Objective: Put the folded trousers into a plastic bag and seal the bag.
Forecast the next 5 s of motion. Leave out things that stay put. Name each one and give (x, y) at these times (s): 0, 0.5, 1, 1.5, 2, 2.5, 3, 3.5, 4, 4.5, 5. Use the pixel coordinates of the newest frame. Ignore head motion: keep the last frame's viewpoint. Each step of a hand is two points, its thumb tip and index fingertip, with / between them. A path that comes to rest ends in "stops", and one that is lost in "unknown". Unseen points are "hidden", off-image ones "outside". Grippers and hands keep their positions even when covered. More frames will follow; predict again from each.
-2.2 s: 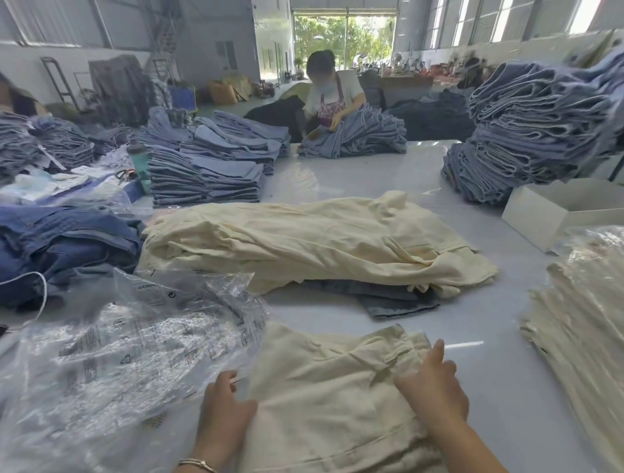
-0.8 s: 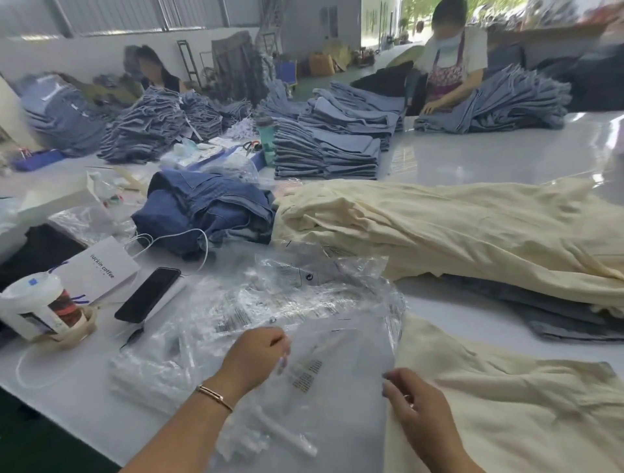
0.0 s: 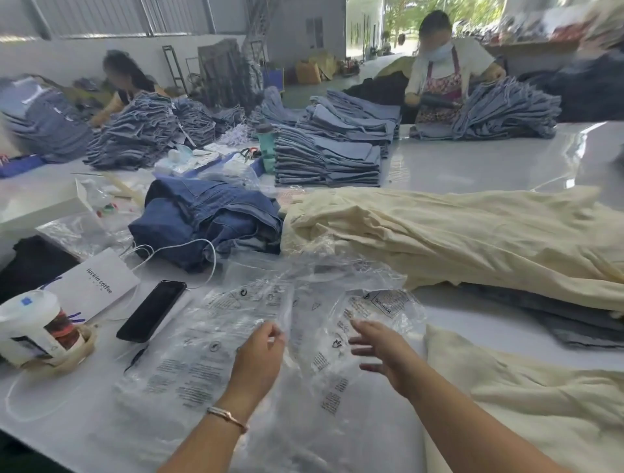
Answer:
folded beige trousers: (536, 414) (536, 414) (536, 414) (536, 414) (536, 414) (536, 414) (536, 414) (550, 443) (585, 472) (570, 414) (568, 410)
clear plastic bag: (317, 346) (347, 341) (370, 354) (472, 265) (414, 360) (398, 360) (384, 349) (374, 362) (369, 369) (373, 369) (357, 380)
left hand: (282, 332)/(282, 344) (369, 310)/(373, 315) (391, 394)/(389, 412) (463, 244)/(450, 251) (483, 448)/(470, 447) (502, 435)/(467, 429) (409, 342)/(399, 340) (461, 406)/(447, 405) (437, 402)/(439, 399) (406, 381)/(398, 361) (436, 397)/(446, 398)
right hand: (348, 319)/(350, 324) (372, 378)/(379, 382) (482, 350)/(484, 358) (499, 368)/(488, 367) (501, 413)/(519, 437) (503, 384)/(512, 394) (511, 378)/(516, 352) (514, 402)/(513, 369) outside/(497, 431) (592, 438)/(550, 390) (614, 467)/(563, 401)

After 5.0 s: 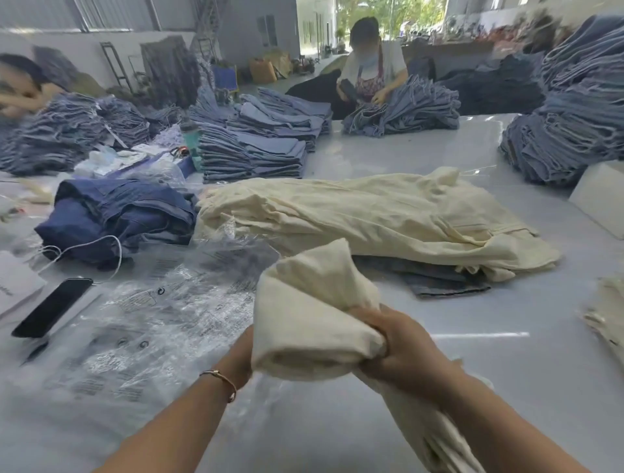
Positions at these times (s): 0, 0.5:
folded beige trousers: (341, 330) (339, 371)
clear plastic bag: (210, 336) (231, 318)
left hand: (284, 344)/(286, 342) (298, 330)/(297, 316)
right hand: (359, 363)/(336, 324) (348, 385)/(329, 354)

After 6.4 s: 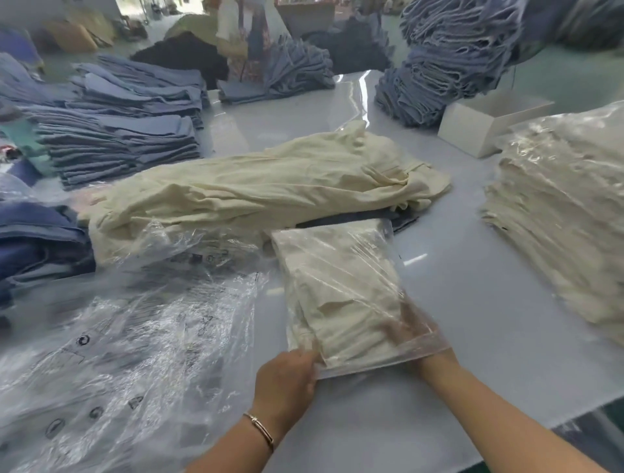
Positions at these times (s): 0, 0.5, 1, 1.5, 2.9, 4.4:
folded beige trousers: (341, 293) (361, 287) (391, 294) (384, 305) (353, 311) (363, 290)
clear plastic bag: (346, 300) (365, 294) (402, 309) (387, 318) (358, 325) (365, 294)
left hand: (311, 365)/(317, 346) (372, 348)/(378, 306) (378, 358)/(368, 318) (299, 401)/(299, 395) (276, 412)/(277, 421) (320, 291)/(326, 305)
right hand: (379, 325)/(397, 289) (442, 358)/(413, 331) (498, 401)/(507, 399) (475, 366)/(456, 350) (356, 390)/(360, 405) (388, 286)/(396, 292)

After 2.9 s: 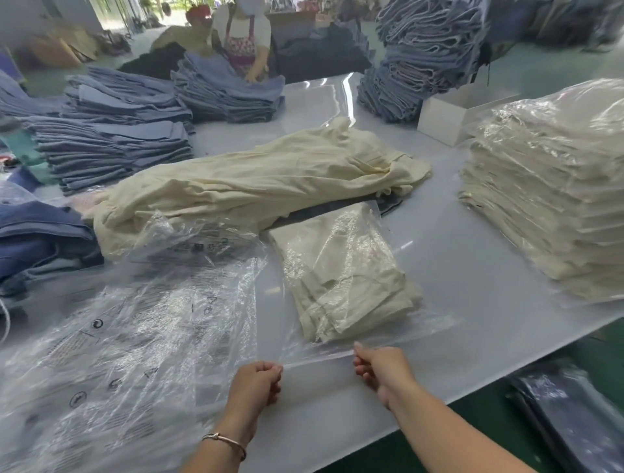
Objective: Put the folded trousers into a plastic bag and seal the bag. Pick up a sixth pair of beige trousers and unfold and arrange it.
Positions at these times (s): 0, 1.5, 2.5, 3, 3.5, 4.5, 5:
folded beige trousers: (343, 273) (352, 259) outside outside outside hidden hidden
clear plastic bag: (348, 285) (354, 262) outside outside outside hidden hidden
left hand: (280, 370)/(282, 376) (314, 265)/(320, 278) (571, 48)/(549, 42) (604, 105)/(563, 113) (515, 120)/(499, 119) (159, 198)/(161, 178) (171, 161)/(163, 143)
right hand: (350, 347)/(354, 357) (375, 258)/(383, 265) outside outside (563, 86)/(551, 70) (280, 190)/(280, 160) (272, 194)/(281, 171)

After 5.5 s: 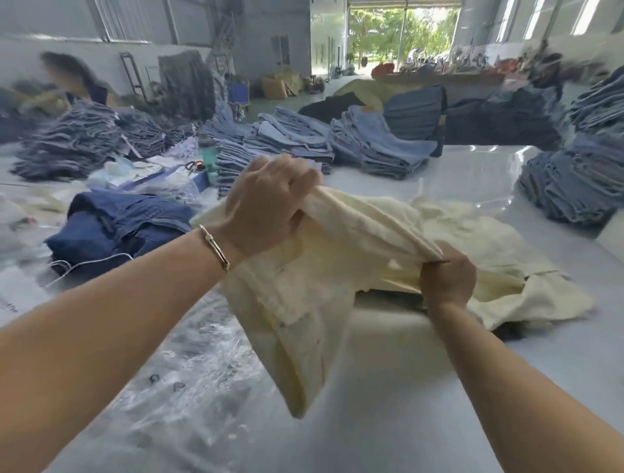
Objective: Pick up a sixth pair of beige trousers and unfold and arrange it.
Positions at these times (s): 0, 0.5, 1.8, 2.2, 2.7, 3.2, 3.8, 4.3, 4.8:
loose beige trousers: (361, 249) (373, 224) (287, 384) (305, 386) (276, 379) (283, 383) (281, 379) (275, 385) (285, 396)
left hand: (297, 200)/(308, 181) (211, 121)/(215, 96) (155, 351)/(163, 361) (201, 325)/(186, 332) (172, 294)/(154, 274) (245, 349)/(248, 330) outside/(452, 428) outside/(432, 426) outside/(390, 428)
right hand: (439, 257)/(425, 254) (597, 252)/(581, 243) (255, 402)/(263, 379) (232, 436)/(239, 378) (184, 453)/(169, 420) (444, 427)/(447, 392) (573, 426)/(619, 403) (587, 438)/(582, 433) outside

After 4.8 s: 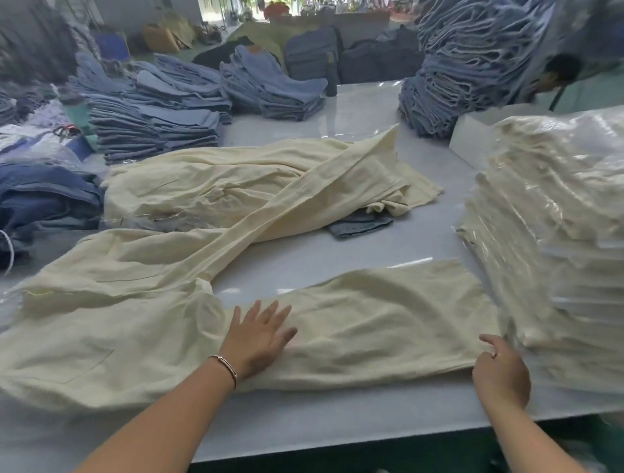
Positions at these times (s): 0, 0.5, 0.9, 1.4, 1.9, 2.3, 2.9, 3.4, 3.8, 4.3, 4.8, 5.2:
loose beige trousers: (205, 312) (185, 324) (193, 318) (208, 300) (215, 268) (224, 249) (250, 272) (250, 273) (258, 264) (239, 236) (253, 243) (252, 257)
left hand: (290, 327)/(288, 303) (209, 388)/(189, 343) (201, 360)/(177, 342) (193, 321)/(174, 318) (292, 214)/(289, 205) (290, 194)/(293, 190) (326, 275)/(333, 274) (242, 241)/(239, 232) (250, 230)/(247, 232) (278, 233)/(274, 224) (281, 278)/(284, 274) (270, 291)/(278, 282)
right hand: (493, 359)/(481, 337) (486, 407)/(490, 365) (421, 312)/(425, 291) (444, 272)/(447, 255) (421, 262)/(412, 251) (403, 266)/(397, 258) (409, 243)/(448, 232) (406, 238)/(404, 228) (392, 225)/(390, 220) (404, 214)/(410, 195) (390, 207)/(399, 204) (441, 256)/(456, 244)

